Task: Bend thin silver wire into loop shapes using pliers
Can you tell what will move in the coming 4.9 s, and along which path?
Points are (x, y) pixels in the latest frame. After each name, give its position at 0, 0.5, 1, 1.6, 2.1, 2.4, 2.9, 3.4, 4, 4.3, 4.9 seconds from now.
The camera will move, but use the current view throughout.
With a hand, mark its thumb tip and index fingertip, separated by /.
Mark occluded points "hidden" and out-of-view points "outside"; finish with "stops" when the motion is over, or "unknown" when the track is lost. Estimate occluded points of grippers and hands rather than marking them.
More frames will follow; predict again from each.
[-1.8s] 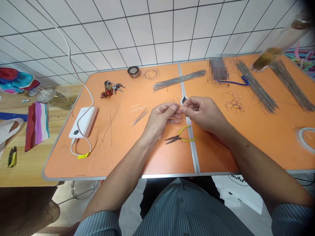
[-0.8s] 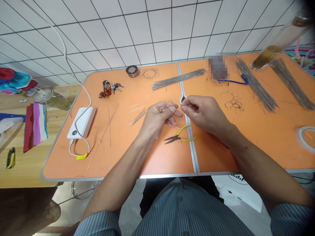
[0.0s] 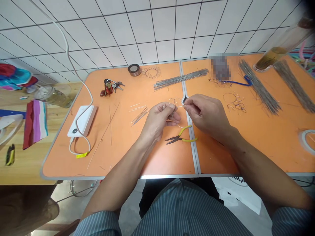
thin silver looped wire: (177, 111) (177, 112) (178, 112) (180, 112) (180, 111) (180, 112) (181, 112) (180, 110) (168, 113) (167, 112) (162, 108)
yellow-handled needle-nose pliers: (180, 138) (180, 138) (180, 138) (180, 138) (180, 138) (180, 138) (180, 138) (180, 138) (180, 138) (183, 137) (192, 106)
left hand: (178, 105)/(176, 112) (178, 107)/(176, 112) (182, 104)/(180, 107) (186, 105)/(180, 109) (181, 107)/(179, 111) (184, 110)/(179, 111) (184, 111)/(180, 112) (182, 110)/(178, 109) (168, 100)/(164, 100) (167, 100)/(164, 99) (159, 93)/(156, 94)
right hand: (189, 106)/(188, 111) (188, 106)/(187, 111) (186, 109)/(186, 112) (182, 113)/(183, 115) (183, 108)/(183, 112) (180, 110)/(183, 111) (182, 109)/(183, 110) (181, 109)/(182, 110) (187, 141)/(187, 135) (189, 138)/(189, 138) (190, 104)/(197, 112)

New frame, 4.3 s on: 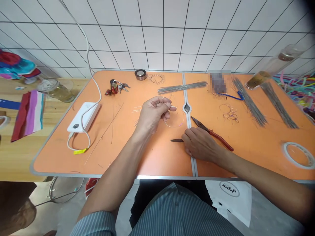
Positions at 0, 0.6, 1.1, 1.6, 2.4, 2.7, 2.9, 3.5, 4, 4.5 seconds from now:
thin silver looped wire: (172, 115) (169, 111) (176, 118) (180, 123) (179, 125) (178, 124) (176, 121) (170, 117) (169, 122) (169, 122)
yellow-handled needle-nose pliers: (183, 140) (197, 111) (191, 106) (191, 108) (191, 112) (189, 112) (188, 110) (193, 114) (191, 120) (191, 120)
left hand: (174, 104)/(170, 103) (168, 98)/(164, 98) (179, 111)/(175, 110) (183, 113)/(179, 113) (183, 111)/(180, 116) (182, 110)/(181, 113) (179, 106)/(178, 110) (176, 103)/(174, 107) (176, 105)/(174, 109) (176, 105)/(174, 109)
right hand: (188, 142)/(188, 142) (193, 110)/(199, 118) (184, 115)/(185, 113) (180, 116)/(184, 116) (179, 121)/(184, 120) (179, 120)/(182, 119) (183, 114)/(183, 114) (193, 115)/(194, 121) (189, 122)/(191, 124) (188, 122)/(191, 124)

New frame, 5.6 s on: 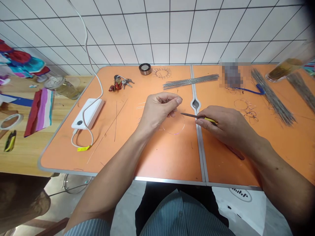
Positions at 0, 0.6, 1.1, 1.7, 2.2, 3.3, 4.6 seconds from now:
left hand: (183, 99)/(181, 103) (185, 98)/(181, 103) (185, 99)/(182, 104) (188, 101)/(182, 104) (189, 104)/(183, 105) (187, 103)/(182, 103) (190, 101)/(182, 105)
right hand: (197, 120)/(198, 122) (197, 120)/(198, 122) (198, 120)/(199, 123) (198, 121)/(199, 124) (197, 121)/(198, 124) (197, 121)/(198, 126) (195, 117)/(203, 131)

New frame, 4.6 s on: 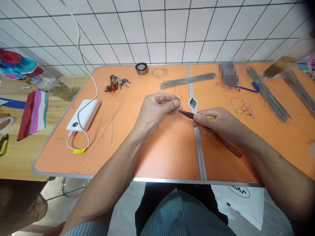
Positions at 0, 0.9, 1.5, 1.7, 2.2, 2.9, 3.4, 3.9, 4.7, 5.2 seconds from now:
thin silver looped wire: (173, 115) (172, 110) (174, 111) (174, 112) (175, 112) (171, 113) (187, 127) (190, 124) stops
yellow-handled needle-nose pliers: (197, 117) (198, 116) (198, 115) (198, 116) (199, 116) (205, 110) (208, 104) (210, 101) (207, 102) (207, 102)
left hand: (186, 99)/(179, 104) (185, 95)/(178, 97) (186, 96)/(180, 99) (186, 97)/(179, 100) (187, 98)/(180, 101) (182, 95)/(177, 100) (201, 116)/(195, 120) (198, 118)/(196, 118) stops
right hand: (192, 116)/(200, 130) (196, 114)/(196, 127) (197, 113)/(197, 127) (197, 113)/(198, 128) (197, 111)/(202, 127) (204, 111)/(200, 120) (195, 109)/(199, 114) (201, 108)/(203, 111) (200, 108)/(200, 111) (200, 108)/(200, 111)

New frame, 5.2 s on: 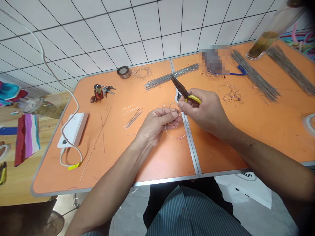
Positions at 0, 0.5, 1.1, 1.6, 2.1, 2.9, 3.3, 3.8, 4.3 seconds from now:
thin silver looped wire: (175, 121) (175, 121) (175, 121) (177, 125) (177, 124) (176, 123) (171, 118) (161, 110) (160, 110)
yellow-handled needle-nose pliers: (187, 96) (188, 96) (186, 96) (183, 102) (184, 100) (185, 98) (186, 97) (179, 112) (180, 111)
left hand: (181, 112)/(178, 114) (182, 113)/(178, 115) (181, 113)/(177, 113) (184, 120)/(178, 118) (184, 119)/(177, 116) (182, 117)/(176, 114) (175, 112)/(168, 109) (162, 103)/(156, 101) (164, 103)/(158, 102)
right hand: (181, 103)/(183, 107) (180, 104)/(182, 105) (178, 107)/(180, 107) (179, 113)/(178, 113) (179, 113)/(179, 111) (179, 110)/(180, 108) (177, 100)/(183, 111) (173, 113)/(184, 125) (174, 111)/(184, 123)

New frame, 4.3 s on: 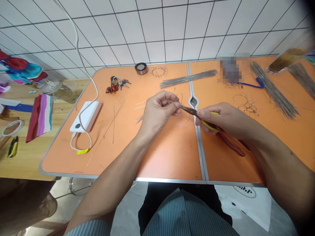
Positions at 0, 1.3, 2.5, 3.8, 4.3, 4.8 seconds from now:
thin silver looped wire: (179, 110) (179, 112) (182, 118) (186, 119) (187, 119) (184, 118)
yellow-handled needle-nose pliers: (198, 114) (200, 106) (208, 102) (200, 108) (200, 108) (204, 107)
left hand: (184, 104)/(177, 102) (182, 103)/(175, 101) (188, 112)/(182, 109) (194, 113)/(184, 109) (194, 114)/(185, 110) (189, 112)/(182, 108)
right hand: (195, 112)/(200, 127) (199, 107)/(199, 114) (196, 108)/(199, 109) (192, 115)/(192, 115) (193, 114)/(193, 116) (195, 110)/(197, 114)

